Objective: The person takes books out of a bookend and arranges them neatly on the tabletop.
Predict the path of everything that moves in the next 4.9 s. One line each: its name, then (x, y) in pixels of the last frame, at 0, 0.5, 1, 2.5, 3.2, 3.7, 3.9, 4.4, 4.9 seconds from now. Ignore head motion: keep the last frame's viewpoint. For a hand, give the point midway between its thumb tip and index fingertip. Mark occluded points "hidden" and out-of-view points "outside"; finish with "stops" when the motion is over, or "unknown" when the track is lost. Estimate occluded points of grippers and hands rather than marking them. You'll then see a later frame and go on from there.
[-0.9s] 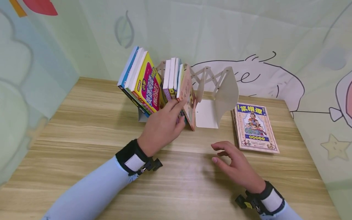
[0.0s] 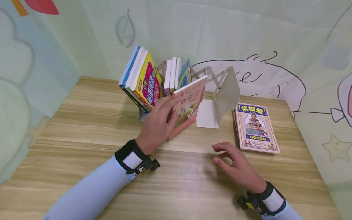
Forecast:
pink Journey to the West book: (187, 107) (190, 110) (196, 121) (202, 142) (202, 141) (203, 142) (206, 141) (237, 130) (268, 121)
left hand: (172, 106) (168, 109) (171, 119) (177, 133) (178, 131) (179, 131) stops
right hand: (206, 152) (207, 152) (208, 151) (210, 147) (212, 147) (215, 149) (218, 147) (245, 139) (274, 130)

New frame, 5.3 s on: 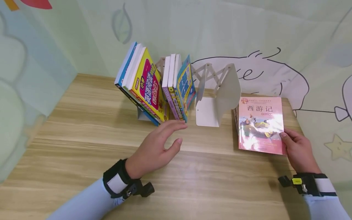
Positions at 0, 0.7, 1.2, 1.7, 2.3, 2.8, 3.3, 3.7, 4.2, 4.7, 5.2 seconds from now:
left hand: (179, 133) (176, 132) (177, 132) (176, 133) (177, 135) (179, 121) (179, 103) (179, 102) (178, 106) (169, 98) (168, 97)
right hand: (271, 129) (269, 127) (266, 129) (238, 132) (206, 146) (206, 150) (207, 151) (208, 152) stops

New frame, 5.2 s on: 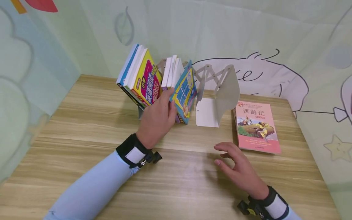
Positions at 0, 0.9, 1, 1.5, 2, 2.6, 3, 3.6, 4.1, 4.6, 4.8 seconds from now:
blue book with yellow title panel: (184, 92) (185, 106) (186, 107) (188, 120) (202, 144) (201, 149) (203, 147) (222, 135) (263, 122) (267, 125) (263, 126)
left hand: (168, 97) (169, 103) (168, 104) (167, 112) (176, 126) (179, 132) (177, 128) (176, 133) (175, 137) stops
right hand: (208, 153) (208, 155) (208, 154) (209, 151) (212, 142) (208, 149) (213, 149) (230, 140) (268, 128) (274, 128) (271, 129)

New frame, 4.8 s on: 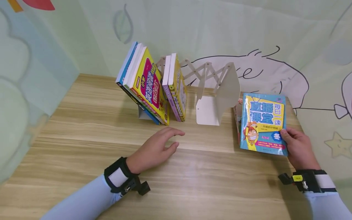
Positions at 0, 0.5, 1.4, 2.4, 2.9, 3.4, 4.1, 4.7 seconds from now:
right hand: (272, 126) (268, 126) (263, 127) (220, 137) (201, 149) (202, 150) (202, 153) (205, 152)

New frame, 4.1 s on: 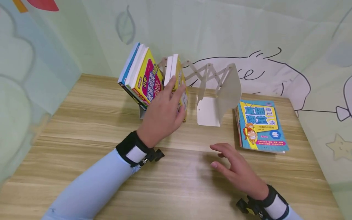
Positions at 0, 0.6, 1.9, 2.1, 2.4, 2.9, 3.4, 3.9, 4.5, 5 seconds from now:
yellow Diary of a Wimpy Kid book: (179, 86) (179, 87) (177, 91) (179, 95) (178, 104) (196, 138) (201, 154) (208, 150) (263, 123) (262, 127)
left hand: (177, 96) (178, 105) (165, 108) (163, 113) (160, 118) (170, 137) (176, 143) (181, 141) (180, 135) (179, 135)
right hand: (203, 154) (205, 153) (205, 154) (205, 154) (210, 150) (216, 145) (211, 157) (221, 152) (266, 133) (273, 131)

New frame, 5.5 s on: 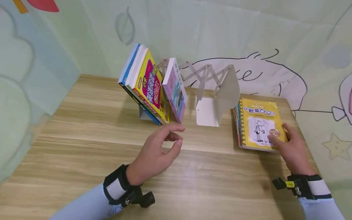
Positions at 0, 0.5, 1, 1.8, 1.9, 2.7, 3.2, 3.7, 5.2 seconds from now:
purple book with whale picture: (175, 90) (175, 90) (175, 90) (175, 90) (175, 90) (175, 90) (175, 89) (175, 90) (183, 124)
left hand: (177, 135) (177, 136) (179, 138) (181, 140) (181, 140) (167, 95) (172, 89) (169, 92) (169, 118)
right hand: (269, 127) (266, 129) (246, 134) (206, 148) (204, 149) (202, 154) (204, 161) (205, 161) (209, 158)

